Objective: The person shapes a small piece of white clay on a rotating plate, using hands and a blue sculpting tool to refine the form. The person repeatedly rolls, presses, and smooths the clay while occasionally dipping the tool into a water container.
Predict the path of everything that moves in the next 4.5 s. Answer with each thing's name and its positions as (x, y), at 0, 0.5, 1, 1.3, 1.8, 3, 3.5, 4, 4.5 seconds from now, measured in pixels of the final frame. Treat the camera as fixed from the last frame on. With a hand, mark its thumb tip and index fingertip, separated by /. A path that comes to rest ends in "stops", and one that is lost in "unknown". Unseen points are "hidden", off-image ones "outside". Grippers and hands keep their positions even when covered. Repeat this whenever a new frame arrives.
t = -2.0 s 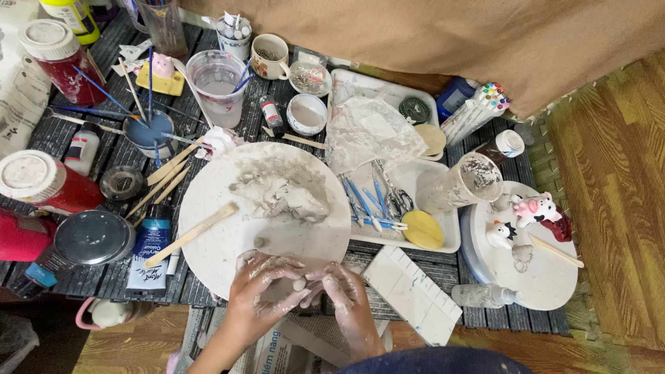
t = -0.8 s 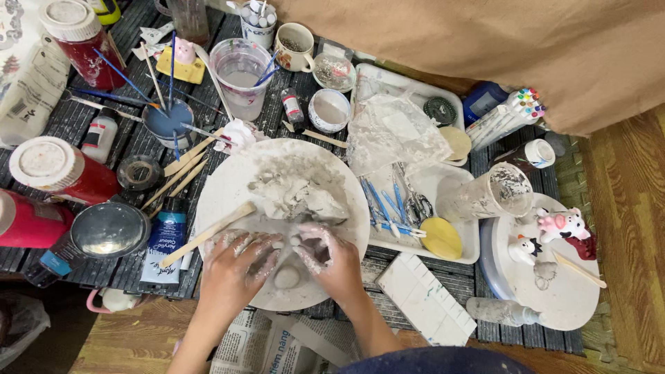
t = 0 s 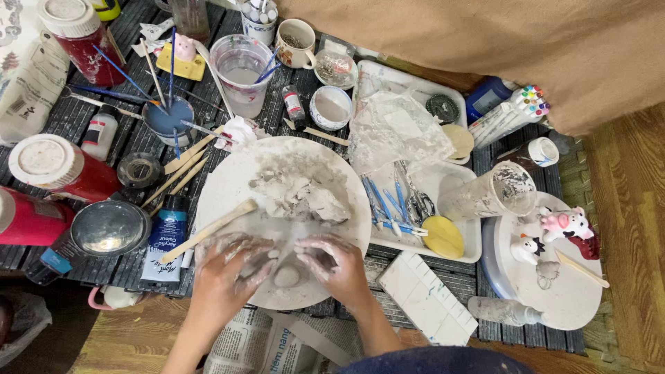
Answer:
small clay piece: (299, 250) (305, 268) (310, 288) (315, 286) (317, 290) (320, 294) (325, 284) hidden hidden
small clay piece: (273, 253) hidden hidden hidden hidden hidden hidden hidden (267, 269)
left hand: (275, 267)/(267, 249) (265, 280)/(263, 260) (300, 300)/(298, 273) (302, 301)/(302, 286) (312, 301)/(312, 283) (315, 305)/(316, 267) (309, 315)/(306, 274) (283, 303)/(286, 266) (285, 306)/(282, 274)
right hand: (297, 257)/(298, 241) (310, 270)/(312, 256) (308, 296)/(311, 281) (317, 292)/(322, 285) (322, 297)/(327, 286) (328, 296)/(332, 283) (333, 282)/(328, 277) (320, 268)/(321, 255) (314, 288)/(317, 264)

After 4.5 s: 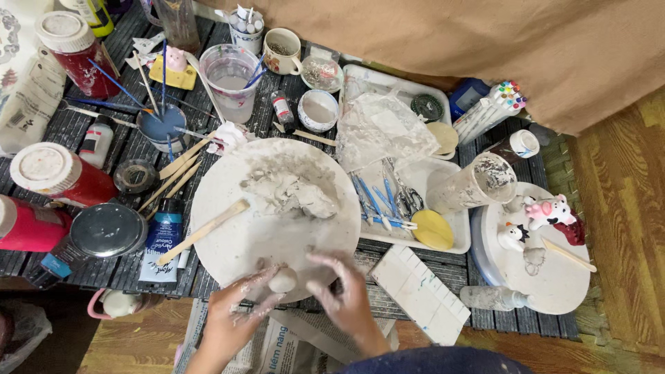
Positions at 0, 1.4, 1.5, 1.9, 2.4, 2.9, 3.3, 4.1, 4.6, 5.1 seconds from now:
egg-shaped clay ball: (282, 280) (291, 283) (292, 283) (289, 272) (293, 271) (296, 274) (293, 272) (292, 272) (291, 271) (280, 267)
blue sculpting tool: (390, 193) (391, 196) (390, 194) (405, 220) (357, 281) (354, 301) (353, 302) (352, 299) (378, 289) (327, 250)
left hand: (278, 299)/(273, 267) (294, 300)/(294, 265) (296, 300)/(294, 268) (293, 291)/(290, 256) (295, 292)/(294, 254) (303, 295)/(298, 258) (298, 291)/(293, 256) (298, 292)/(293, 257) (295, 290)/(291, 256) (284, 285)/(280, 252)
right hand: (305, 280)/(307, 256) (390, 207)/(397, 207) (392, 203)/(396, 205) (401, 225)/(409, 206) (361, 285)/(352, 275) (343, 296)/(346, 290) (340, 297)/(342, 292) (338, 295)/(340, 290) (355, 270)/(354, 269) (355, 246)/(348, 218)

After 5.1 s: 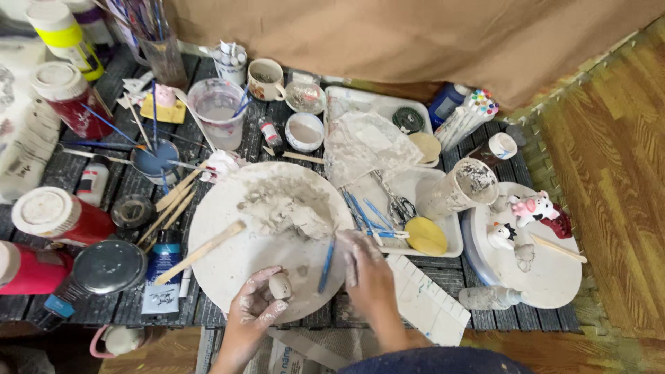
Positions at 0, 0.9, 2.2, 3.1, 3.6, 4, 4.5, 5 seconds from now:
thin blue paintbrush: (242, 106) (239, 105) (322, 131) (317, 127) (322, 125) (333, 123) (360, 152) (344, 275)
left hand: (285, 304)/(278, 271) (282, 296)/(277, 267) (274, 300)/(269, 268) (275, 300)/(271, 269) (277, 299)/(272, 269) (277, 300)/(273, 269) (276, 293)/(275, 262) (282, 295)/(278, 263)
right hand: (351, 259)/(341, 232) (239, 90)/(244, 84) (328, 127)/(331, 130) (323, 122)/(318, 127) (325, 124)/(324, 123) (340, 125)/(345, 121) (365, 156)/(365, 154) (365, 273)/(358, 270)

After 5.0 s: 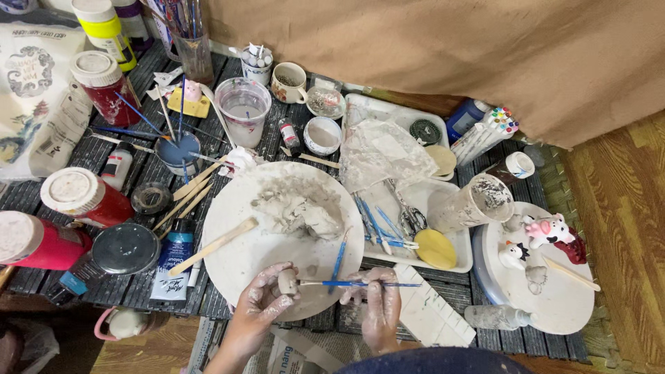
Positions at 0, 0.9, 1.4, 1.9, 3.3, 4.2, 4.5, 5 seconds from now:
egg-shaped clay ball: (288, 282) (286, 281) (283, 282) (282, 286) (289, 288) (296, 290) stops
small clay piece: (312, 270) (312, 270) (312, 270) (312, 270) (327, 282) (311, 290) stops
thin blue paintbrush: (353, 284) (367, 276) (343, 138) (330, 149) stops
left hand: (290, 298)/(289, 266) (288, 297)/(286, 266) (287, 299)/(283, 268) (286, 302)/(282, 273) (293, 305)/(289, 274) (306, 309)/(299, 275) (305, 307)/(298, 274) (311, 308)/(297, 278)
right hand: (374, 283)/(367, 280) (391, 283)/(386, 278) (347, 147)/(364, 126) (327, 261)/(338, 247) (332, 291)/(329, 275) (318, 298)/(315, 283) (317, 298)/(315, 283) (322, 295)/(322, 276)

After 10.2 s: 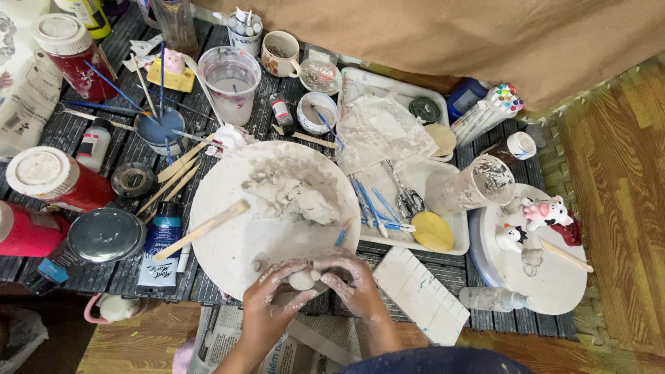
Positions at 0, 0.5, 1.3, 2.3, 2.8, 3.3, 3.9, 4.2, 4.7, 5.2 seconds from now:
egg-shaped clay ball: (301, 279) (297, 280) (290, 276) (304, 270) (304, 270) (301, 273) (295, 263) stops
small clay piece: (315, 274) (308, 270) (301, 267) (314, 258) (314, 258) (313, 262) hidden hidden hidden hidden
blue sculpting tool: (342, 236) (342, 236) (342, 236) (342, 236) (341, 222) (368, 253) (369, 287) (342, 287) stops
left hand: (314, 293)/(303, 263) (313, 290)/(296, 267) (310, 300)/(287, 265) (262, 285)/(260, 265) (273, 275)/(267, 254) (306, 286)/(297, 263) (296, 273)/(289, 252) stops
right hand: (322, 277)/(319, 266) (319, 277)/(313, 268) (320, 271)/(315, 258) (302, 290)/(310, 250) (341, 237)/(352, 220) (373, 253)/(367, 236) (356, 281)/(356, 283) (329, 279)/(333, 275) (324, 277)/(326, 273) (322, 283)/(324, 278)

